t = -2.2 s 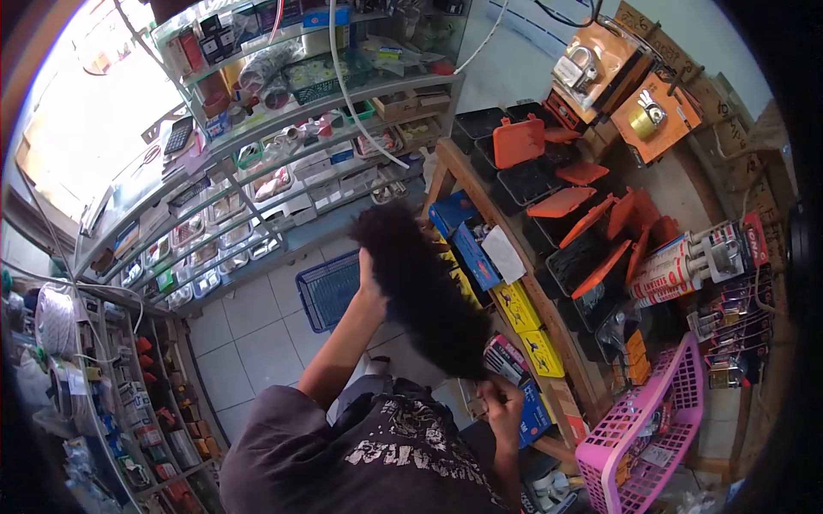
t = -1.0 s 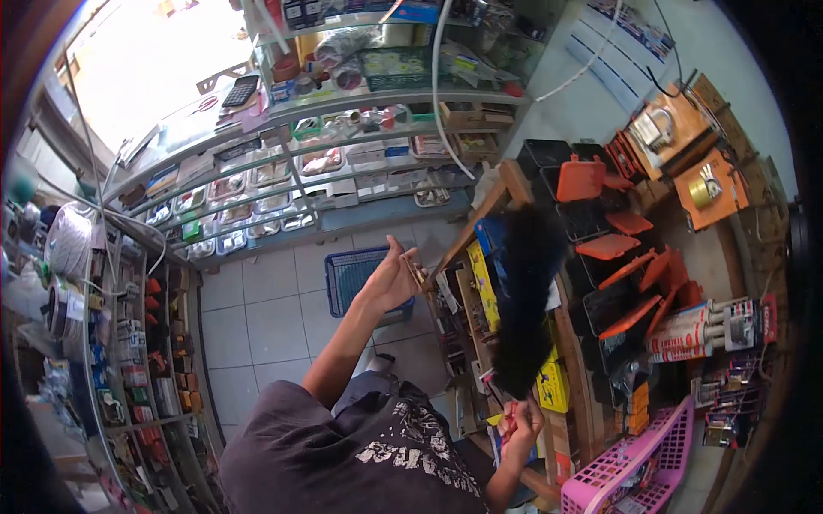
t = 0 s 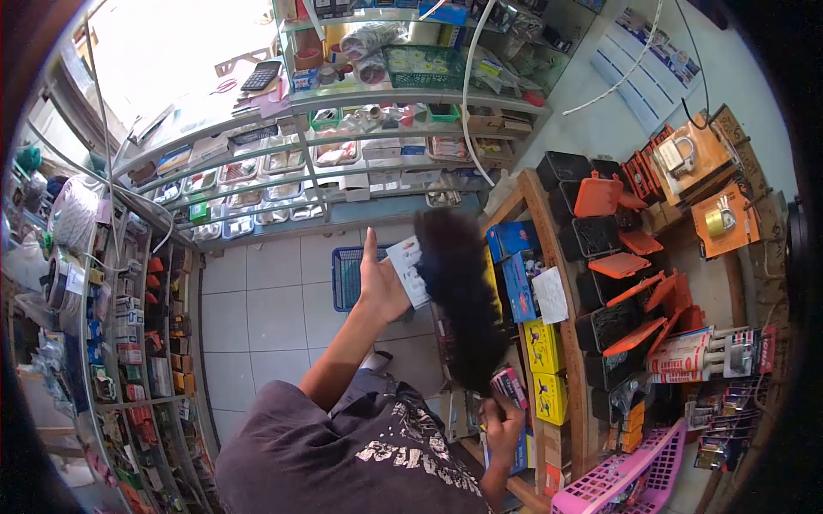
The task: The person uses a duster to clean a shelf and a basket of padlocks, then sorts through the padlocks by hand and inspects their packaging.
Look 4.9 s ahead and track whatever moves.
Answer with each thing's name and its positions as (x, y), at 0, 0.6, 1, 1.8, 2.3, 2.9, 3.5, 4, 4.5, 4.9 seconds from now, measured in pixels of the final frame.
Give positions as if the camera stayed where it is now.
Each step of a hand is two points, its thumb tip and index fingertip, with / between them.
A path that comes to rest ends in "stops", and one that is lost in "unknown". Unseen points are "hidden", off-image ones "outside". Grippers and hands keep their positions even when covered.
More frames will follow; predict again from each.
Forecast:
black feather duster: (460, 302) (424, 315) (443, 281) outside (632, 496) (623, 501) stops
orange carded brass padlock: (410, 270) (434, 257) (460, 260) (496, 265) (533, 318) (712, 263) (754, 220) (738, 222) (718, 225) (724, 232)
left hand: (372, 229)/(432, 230) (380, 223)/(439, 228) (406, 225)/(452, 238) (481, 230)/(498, 246) (532, 340)/(546, 304) (709, 229)/(716, 203) (741, 187)/(739, 180) (725, 188)/(726, 188) (712, 194)/(710, 189) (700, 211)/(698, 192)
right hand: (490, 403)/(487, 394) (487, 401)/(483, 403) (480, 383)/(472, 384) outside outside (699, 292)/(688, 299) (758, 246)/(738, 239) (743, 241)/(723, 242) (725, 242)/(704, 254) (726, 257)/(715, 270)

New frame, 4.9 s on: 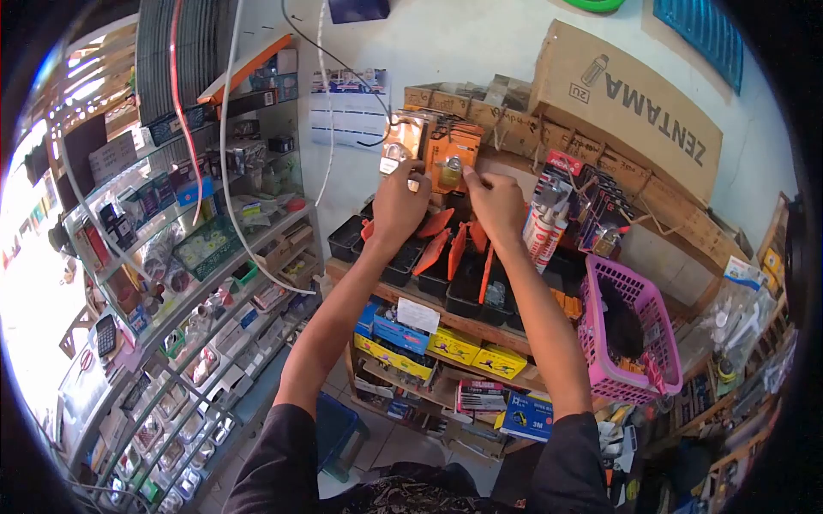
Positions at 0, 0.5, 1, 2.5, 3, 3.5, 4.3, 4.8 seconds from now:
black feather duster: (624, 328) (624, 328) (624, 328) (683, 423) (671, 418) (669, 416) (673, 406) (670, 409)
left hand: (428, 176)/(420, 167) (477, 201)/(465, 156) (518, 223)/(505, 188) (631, 315)/(628, 310) (629, 310)/(623, 314) (613, 300)/(621, 297) (630, 304)/(633, 305) (643, 311)/(649, 308)
right hand: (469, 174)/(475, 186) (475, 331)/(472, 328) (639, 414)/(633, 401) (671, 489)/(686, 475) (670, 472)/(679, 462) (665, 472)/(674, 463) (670, 456)/(677, 451) (666, 458)/(672, 455)

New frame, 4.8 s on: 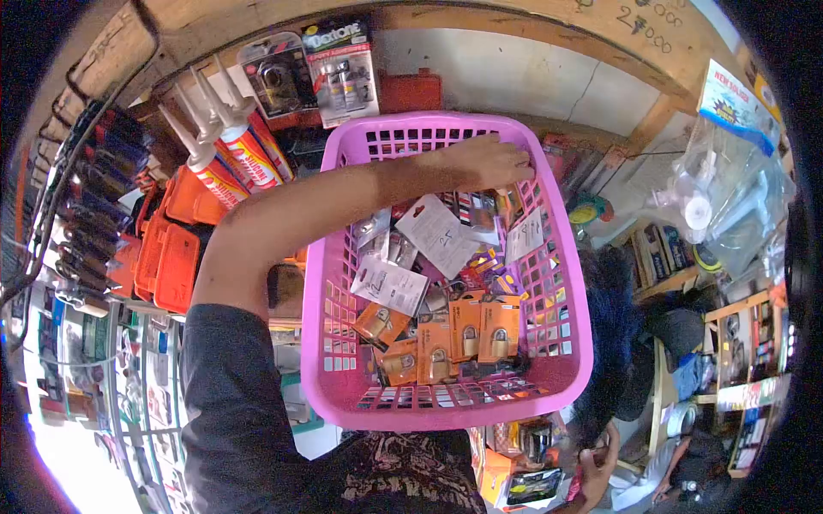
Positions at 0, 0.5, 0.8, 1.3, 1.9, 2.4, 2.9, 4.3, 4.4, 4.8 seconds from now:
black feather duster: (604, 347) (607, 354) (611, 359) (605, 359) (611, 364) (639, 398) (435, 444) (180, 422) (159, 405) (172, 410)
orange carded brass padlock: (507, 200) (501, 202) (505, 208) (467, 243) (249, 327) (311, 435) (271, 455) hidden hidden hidden
left hand: (508, 184)/(522, 175) (496, 188)/(510, 183) (512, 186)/(516, 182) (455, 221)/(451, 211) (204, 267)/(222, 233) (303, 412)/(308, 400) (245, 421)/(268, 432) (132, 418)/(138, 396) (157, 411)/(168, 393) (142, 414)/(157, 397)
right hand: (584, 451)/(610, 424) (581, 455)/(607, 425) (582, 459)/(607, 431) (578, 454)/(608, 425) (575, 466)/(604, 435) (530, 498)/(566, 451) (401, 505)/(410, 454) (230, 448)/(247, 453) (209, 440)/(228, 449) (222, 440)/(241, 447)

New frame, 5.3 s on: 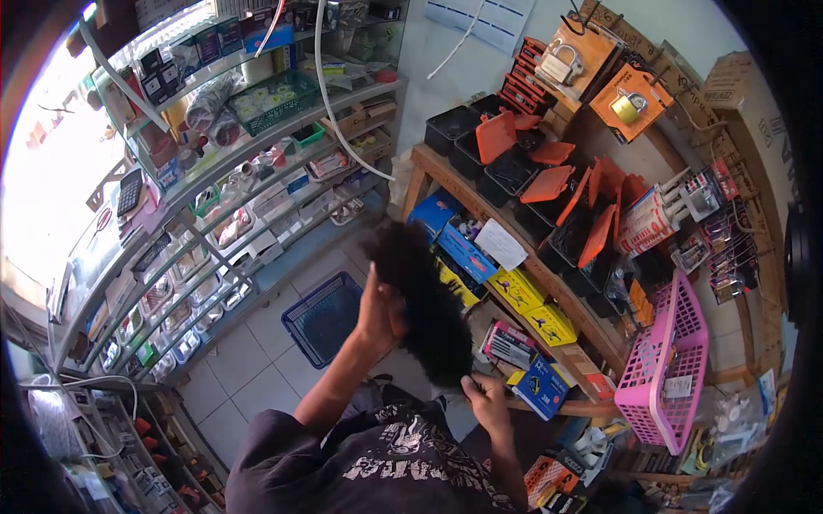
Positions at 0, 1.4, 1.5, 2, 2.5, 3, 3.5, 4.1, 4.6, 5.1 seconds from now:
black feather duster: (422, 306) (412, 308) (437, 307) (428, 311) (444, 311) (431, 326) (601, 336) (680, 361) (686, 372) (686, 372)
orange carded brass padlock: hidden hidden (398, 283) (380, 277) (402, 286) (405, 291) (408, 296) (432, 313) (476, 302) (666, 106)
left hand: (372, 260)/(420, 257) (378, 263)/(415, 248) (381, 256)/(415, 250) (390, 277)/(402, 264) (362, 266)/(410, 252) (374, 268)/(416, 259) (383, 279)/(414, 275) (416, 290)/(440, 289) (478, 293)/(479, 273) (669, 107)/(647, 52)
right hand: (465, 381)/(473, 397) (447, 380)/(455, 400) (456, 379)/(460, 399) (464, 383)/(467, 403) (456, 383)/(459, 397) (457, 391)/(463, 408) (600, 440)/(594, 454) (685, 397)/(693, 391) (567, 346)/(568, 335) (691, 118)/(663, 115)

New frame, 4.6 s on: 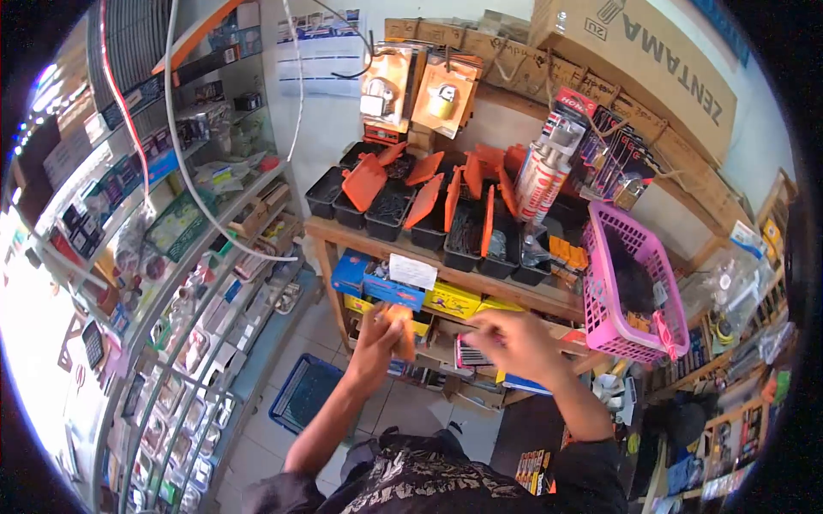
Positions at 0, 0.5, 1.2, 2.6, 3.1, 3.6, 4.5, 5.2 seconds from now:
black feather duster: (633, 283) (633, 283) (633, 283) (703, 327) (699, 356) (694, 347) (569, 388) (432, 348)
orange carded brass padlock: (400, 330) (449, 87) (438, 103) hidden hidden hidden hidden hidden
orange carded brass padlock: hidden hidden hidden (647, 284) (623, 288) (650, 270) (538, 288) hidden
left hand: (397, 323)/(392, 306) (443, 89)/(418, 50) (428, 110)/(412, 73) (648, 281)/(647, 268) (622, 277)/(622, 265) (653, 265)/(648, 259) (518, 253)/(546, 251) (387, 333)/(415, 320)
right hand: (483, 331)/(484, 321) (476, 81)/(455, 94) (456, 105)/(459, 136) (726, 399)/(731, 385) (707, 431)/(713, 423) (702, 423)/(706, 418) (658, 432)/(654, 418) (507, 428)/(504, 413)

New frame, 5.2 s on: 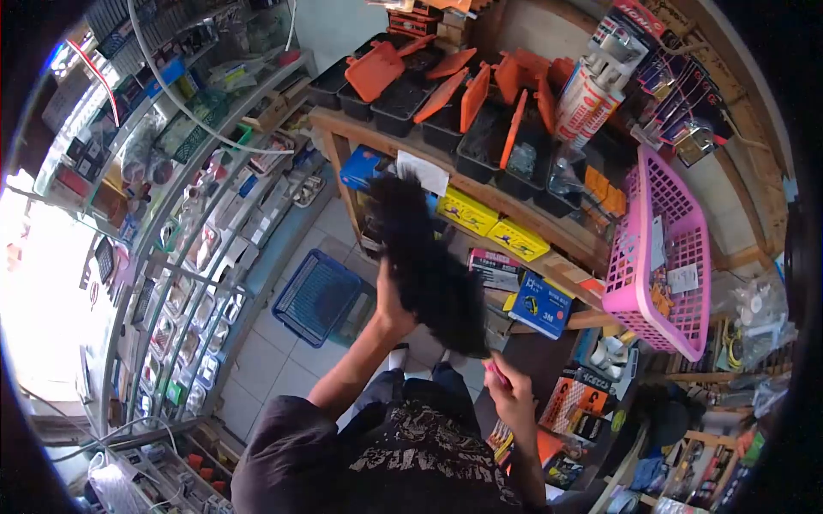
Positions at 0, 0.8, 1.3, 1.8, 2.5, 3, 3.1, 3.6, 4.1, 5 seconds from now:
black feather duster: (428, 263) (403, 264) (457, 244) (520, 274) (446, 299) (459, 285) (486, 265) (477, 261) (476, 251) (583, 266)
orange carded brass padlock: hidden hidden hidden (412, 257) (433, 254) (447, 252) (450, 251) hidden hidden (480, 233)
left hand: (374, 240)/(411, 230) (375, 220)/(413, 210) (433, 238)/(467, 240) (381, 234)/(416, 239) (382, 254)/(410, 236) (440, 227)/(429, 215) (436, 223)/(465, 212) (418, 199)/(461, 195) (415, 182)/(461, 174) (455, 199)/(488, 196)
right hand: (488, 378)/(491, 358) (477, 369)/(479, 350) (515, 354)/(517, 335) (553, 377)/(549, 368) (521, 364)/(516, 352) (517, 362)/(514, 352) (518, 358)/(517, 348) (520, 352)/(518, 342) (519, 350)/(516, 344) (623, 402)/(632, 383)

